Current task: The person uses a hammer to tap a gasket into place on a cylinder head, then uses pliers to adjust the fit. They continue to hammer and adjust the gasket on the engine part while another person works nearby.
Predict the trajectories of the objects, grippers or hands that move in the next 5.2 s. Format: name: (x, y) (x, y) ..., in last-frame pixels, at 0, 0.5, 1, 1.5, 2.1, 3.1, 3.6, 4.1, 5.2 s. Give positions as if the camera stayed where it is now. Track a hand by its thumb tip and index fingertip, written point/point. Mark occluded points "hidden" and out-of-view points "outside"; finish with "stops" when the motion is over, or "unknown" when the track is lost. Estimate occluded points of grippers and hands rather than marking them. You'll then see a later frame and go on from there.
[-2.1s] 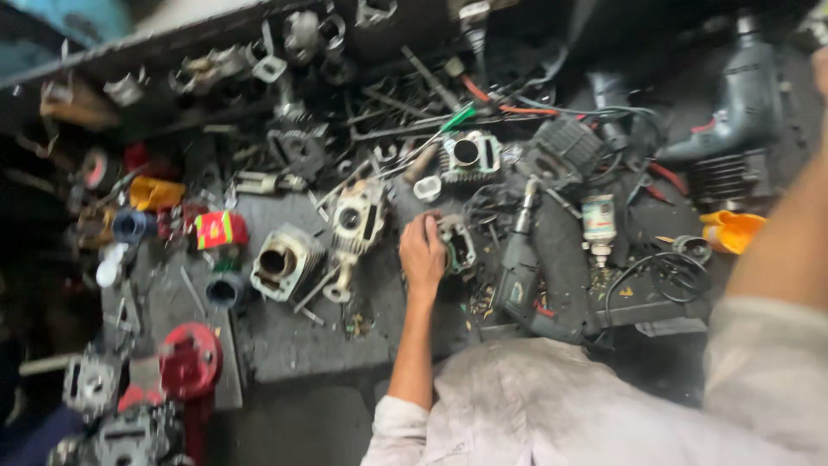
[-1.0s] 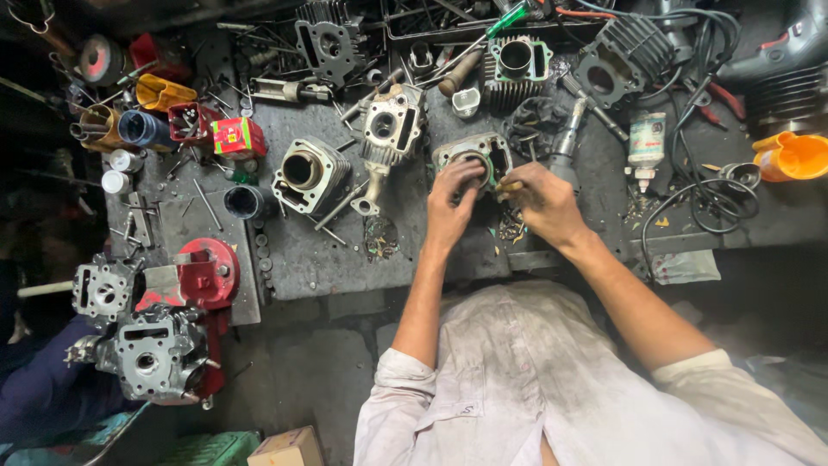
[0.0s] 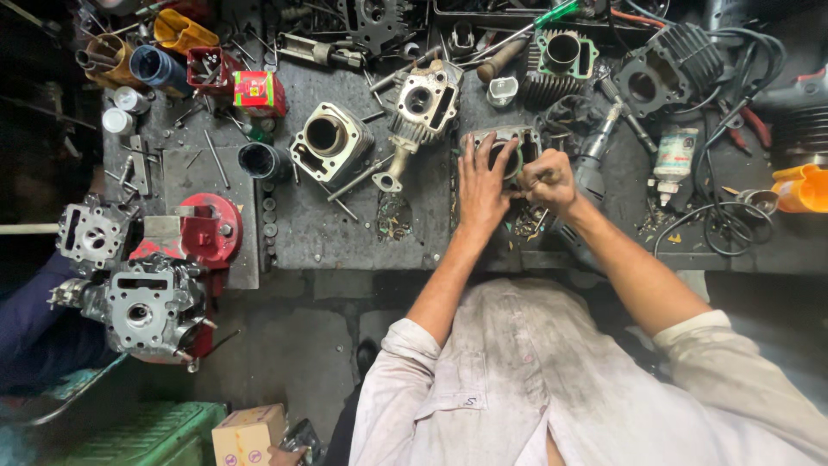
grey metal engine cylinder block: (501, 155) (499, 145) (501, 143) (496, 153) (497, 158) (522, 157) stops
wooden-handled scraper knife: (538, 180) (536, 171) (705, 182) (641, 181) (617, 142) (488, 113) stops
left hand: (513, 194)/(514, 138) (505, 185)/(510, 131) (504, 179)/(512, 126) (511, 196)/(513, 178) (507, 196)/(517, 179) (526, 197)/(526, 158) (517, 197)/(518, 165) (523, 194)/(520, 164) (514, 198)/(513, 160)
right hand: (533, 191)/(543, 190) (536, 190)/(545, 181) (644, 150)/(655, 147) (641, 171)/(656, 162) (612, 142)/(622, 127) (600, 122)/(613, 91) (682, 142)/(688, 134) (599, 166)/(607, 159) outside

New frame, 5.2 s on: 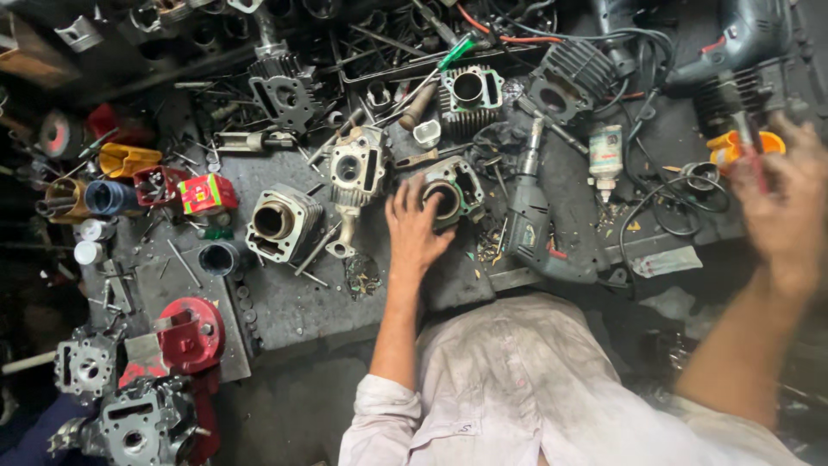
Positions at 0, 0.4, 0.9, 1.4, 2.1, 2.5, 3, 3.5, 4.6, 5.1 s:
grey metal engine cylinder block: (448, 193) (436, 191) (435, 184) (434, 182) (435, 180) (425, 197) (425, 197) (425, 197) (425, 207) (426, 211)
red-handled pliers: (750, 149) (507, 235) (469, 222) (468, 231) (507, 192) (456, 248) (552, 183) (559, 170) stops
left hand: (452, 232)/(440, 199) (456, 215)/(427, 206) (450, 221)/(426, 193) (451, 222)/(430, 173) (453, 214)/(431, 169) (382, 225)/(408, 209) (377, 236)/(380, 227) (328, 181)/(316, 165) (428, 247)/(422, 215) (433, 248)/(422, 217)
right hand: (739, 165)/(746, 158) (524, 271)/(499, 228) (482, 259)/(467, 230) (475, 264)/(457, 236) (496, 249)/(495, 219) (484, 288)/(450, 265) (547, 201)/(545, 188) (549, 189)/(558, 164) (452, 245)/(454, 232) (449, 237)/(452, 226)

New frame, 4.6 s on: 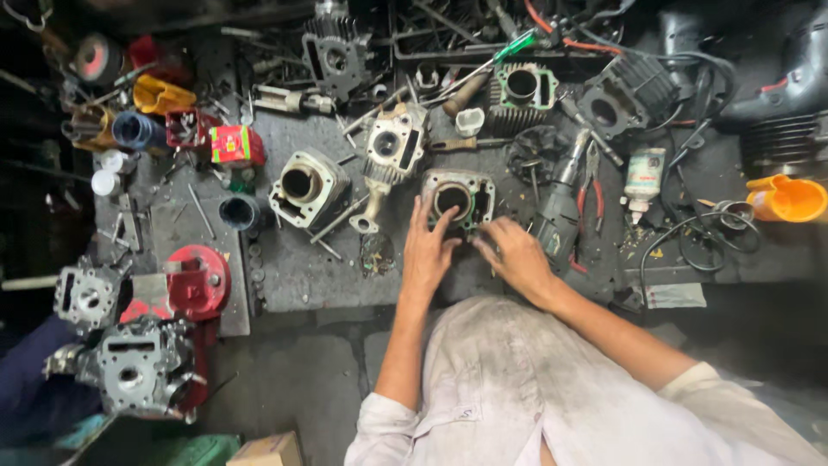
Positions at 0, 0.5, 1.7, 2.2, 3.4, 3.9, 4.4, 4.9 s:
grey metal engine cylinder block: (458, 201) (458, 205) (464, 201) (457, 210) (420, 225) (426, 224) (429, 227) (458, 213)
metal engine valve serving as a hammer: hidden hidden hidden hidden (472, 253) (467, 247) (476, 243) (522, 253)
left hand: (454, 241)/(455, 208) (458, 243)/(454, 210) (501, 238)/(463, 199) (485, 241)/(457, 214) (446, 256)/(417, 224) (438, 274)/(415, 222) (434, 279)/(419, 231) (486, 245)/(455, 221)
right hand: (480, 243)/(484, 230) (477, 235)/(482, 224) (534, 173)/(545, 169) (512, 205)/(516, 193) (476, 255)/(477, 251) (481, 262)/(484, 267) (486, 268)/(485, 272) (518, 261)/(514, 256)

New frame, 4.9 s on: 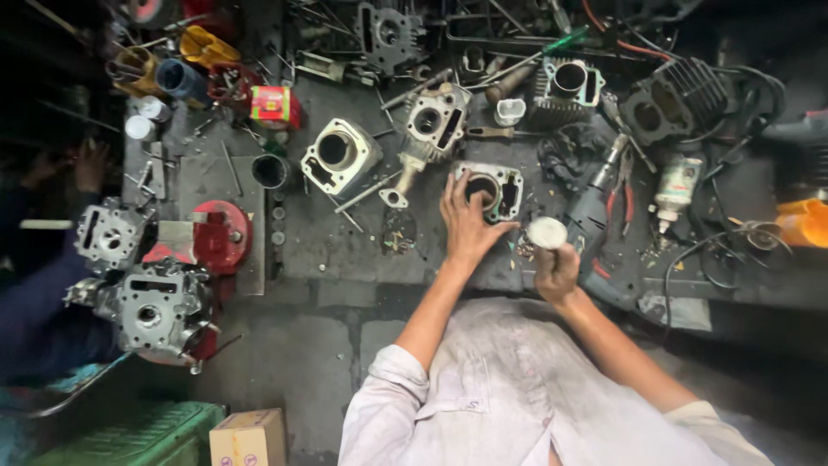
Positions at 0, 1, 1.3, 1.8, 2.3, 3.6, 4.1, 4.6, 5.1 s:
grey metal engine cylinder block: (489, 192) (496, 188) (498, 191) (503, 191) (503, 186) stops
metal engine valve serving as a hammer: (549, 238) (527, 227) (518, 240) (549, 218) (534, 216) (588, 271) (510, 230) (541, 222) (555, 215)
left hand: (512, 227)/(486, 198) (519, 221)/(490, 193) (524, 221)/(492, 197) (494, 227)/(490, 166) (510, 217)/(480, 169) stops
right hand: (544, 246)/(541, 241) (539, 248)/(538, 246) (536, 258)/(536, 255) (548, 242)/(544, 237) (548, 243)/(544, 241) (550, 259)/(547, 257) (534, 255)/(533, 254) (550, 250)/(548, 258) (553, 247)/(548, 252)

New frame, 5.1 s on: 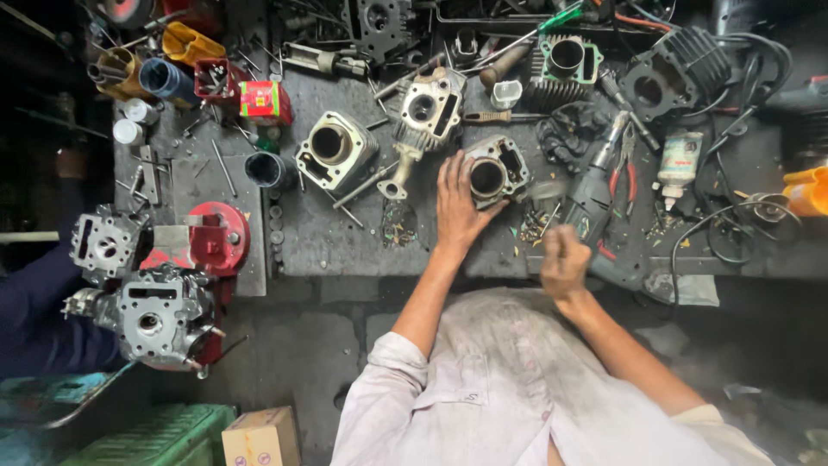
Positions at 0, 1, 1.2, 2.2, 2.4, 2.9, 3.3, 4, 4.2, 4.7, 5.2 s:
metal engine valve serving as a hammer: (549, 202) (513, 216) (558, 199) (515, 214) (560, 202) (510, 216) (505, 215) (507, 216) (577, 211) (525, 203) (533, 204)
right hand: (548, 234)/(544, 239) (534, 235)/(534, 238) (552, 233)/(546, 236) (533, 233)/(532, 233) (545, 229)/(542, 229) (534, 238)/(532, 238) (529, 237)/(530, 242) (528, 237)/(530, 240) (549, 233)/(544, 236) (536, 234)/(536, 234) (540, 231)/(538, 233)

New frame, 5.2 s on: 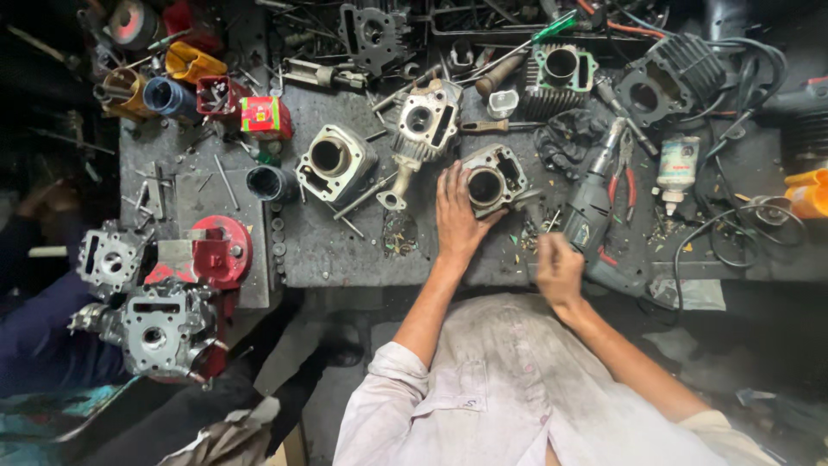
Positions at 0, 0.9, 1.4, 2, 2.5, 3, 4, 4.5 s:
grey metal engine cylinder block: (492, 180) (494, 177) (475, 183) (459, 185) (457, 185) (456, 184) (452, 211) (466, 201)
metal engine valve serving as a hammer: (533, 210) (528, 211) (559, 201) (513, 204) (530, 202) (494, 212) (537, 183) (518, 181)
left hand: (505, 208)/(464, 167) (505, 209)/(477, 171) (460, 222)/(477, 195) (469, 229)/(461, 187) (466, 227)/(459, 186) (477, 220)/(460, 184) (478, 248)/(460, 203) (449, 242)/(466, 214)
right hand: (540, 237)/(539, 239) (544, 233)/(541, 236) (562, 229)/(557, 228) (534, 220)/(534, 217) (530, 212)/(529, 212) (515, 221)/(515, 219) (545, 206)/(543, 201) (541, 198)/(541, 192)

